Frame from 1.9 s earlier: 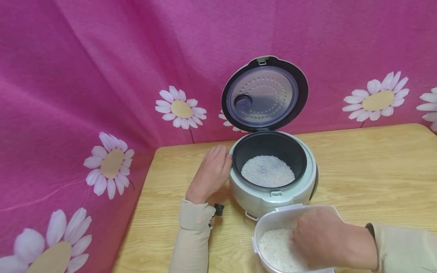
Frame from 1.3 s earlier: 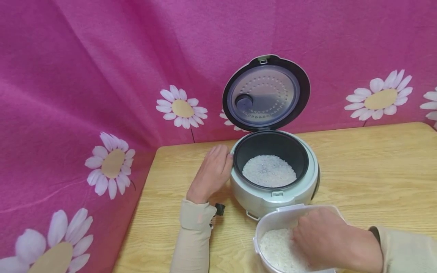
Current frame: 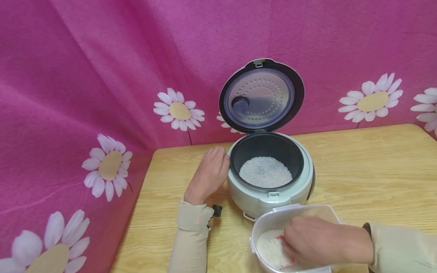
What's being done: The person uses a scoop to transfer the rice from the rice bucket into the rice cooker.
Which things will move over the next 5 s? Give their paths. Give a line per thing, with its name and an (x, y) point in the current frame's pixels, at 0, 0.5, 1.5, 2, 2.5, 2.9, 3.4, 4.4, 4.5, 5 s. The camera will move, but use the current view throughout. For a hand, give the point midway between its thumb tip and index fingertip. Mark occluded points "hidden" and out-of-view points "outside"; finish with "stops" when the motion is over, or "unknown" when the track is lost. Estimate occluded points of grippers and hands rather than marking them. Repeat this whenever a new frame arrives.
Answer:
pink plastic rice scoop: (282, 252) (280, 251) (279, 251) (280, 251) (278, 248) (280, 245) (286, 239) (298, 216) (298, 210) (291, 176)
right hand: (289, 242) (288, 244) (289, 243) (289, 243) (292, 239) (295, 237) (303, 233) (314, 211) (315, 206) (313, 179)

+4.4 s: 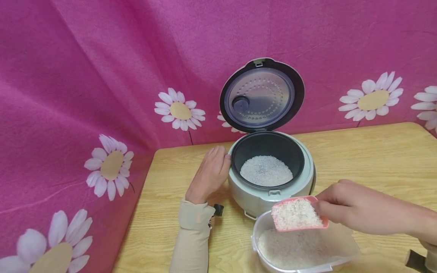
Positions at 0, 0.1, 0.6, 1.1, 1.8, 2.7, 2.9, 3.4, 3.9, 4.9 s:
pink plastic rice scoop: (299, 215) (299, 208) (292, 175) (279, 157) (275, 154) (276, 142) (275, 143) (278, 145) (286, 162) (298, 213)
right hand: (314, 210) (315, 205) (313, 178) (300, 163) (288, 157) (292, 150) (290, 150) (295, 152) (308, 172) (319, 219)

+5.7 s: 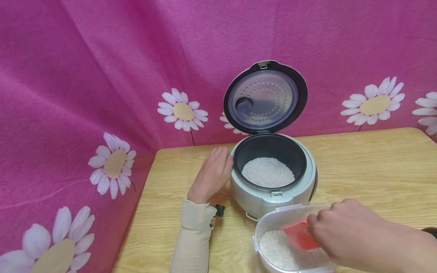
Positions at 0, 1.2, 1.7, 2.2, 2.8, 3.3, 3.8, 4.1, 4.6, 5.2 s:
pink plastic rice scoop: (301, 234) hidden hidden (304, 253) (297, 252) (293, 252) (289, 253) (287, 252) (284, 253) (283, 252)

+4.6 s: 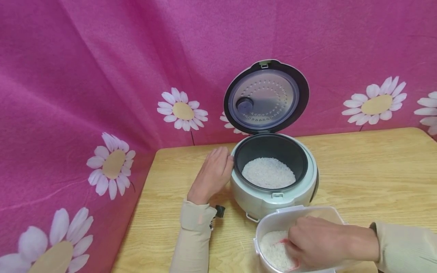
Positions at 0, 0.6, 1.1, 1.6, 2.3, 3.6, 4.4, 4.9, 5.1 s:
pink plastic rice scoop: (285, 255) (284, 254) (281, 249) (283, 248) (285, 247) (290, 244) (302, 225) (300, 204) (298, 195)
right hand: (293, 247) (292, 246) (292, 241) (295, 239) (301, 236) (306, 236) (319, 218) (319, 200) (317, 193)

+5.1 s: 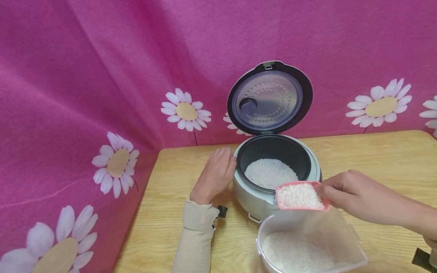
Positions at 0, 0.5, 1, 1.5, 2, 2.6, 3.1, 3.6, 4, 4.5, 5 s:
pink plastic rice scoop: (301, 196) (297, 174) (291, 157) (288, 150) (286, 145) (286, 139) (283, 138) (285, 146) (289, 162) (291, 180) (295, 205)
right hand: (320, 194) (318, 175) (310, 163) (305, 154) (305, 150) (304, 146) (300, 147) (302, 153) (309, 171) (313, 191) (318, 209)

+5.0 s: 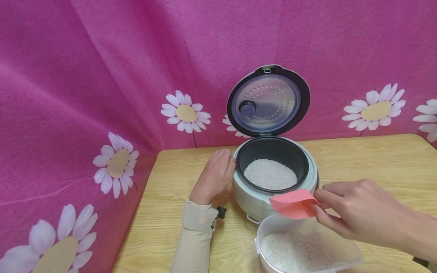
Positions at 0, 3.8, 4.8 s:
pink plastic rice scoop: (294, 205) (301, 255) (290, 253)
right hand: (316, 209) (305, 245) (298, 249)

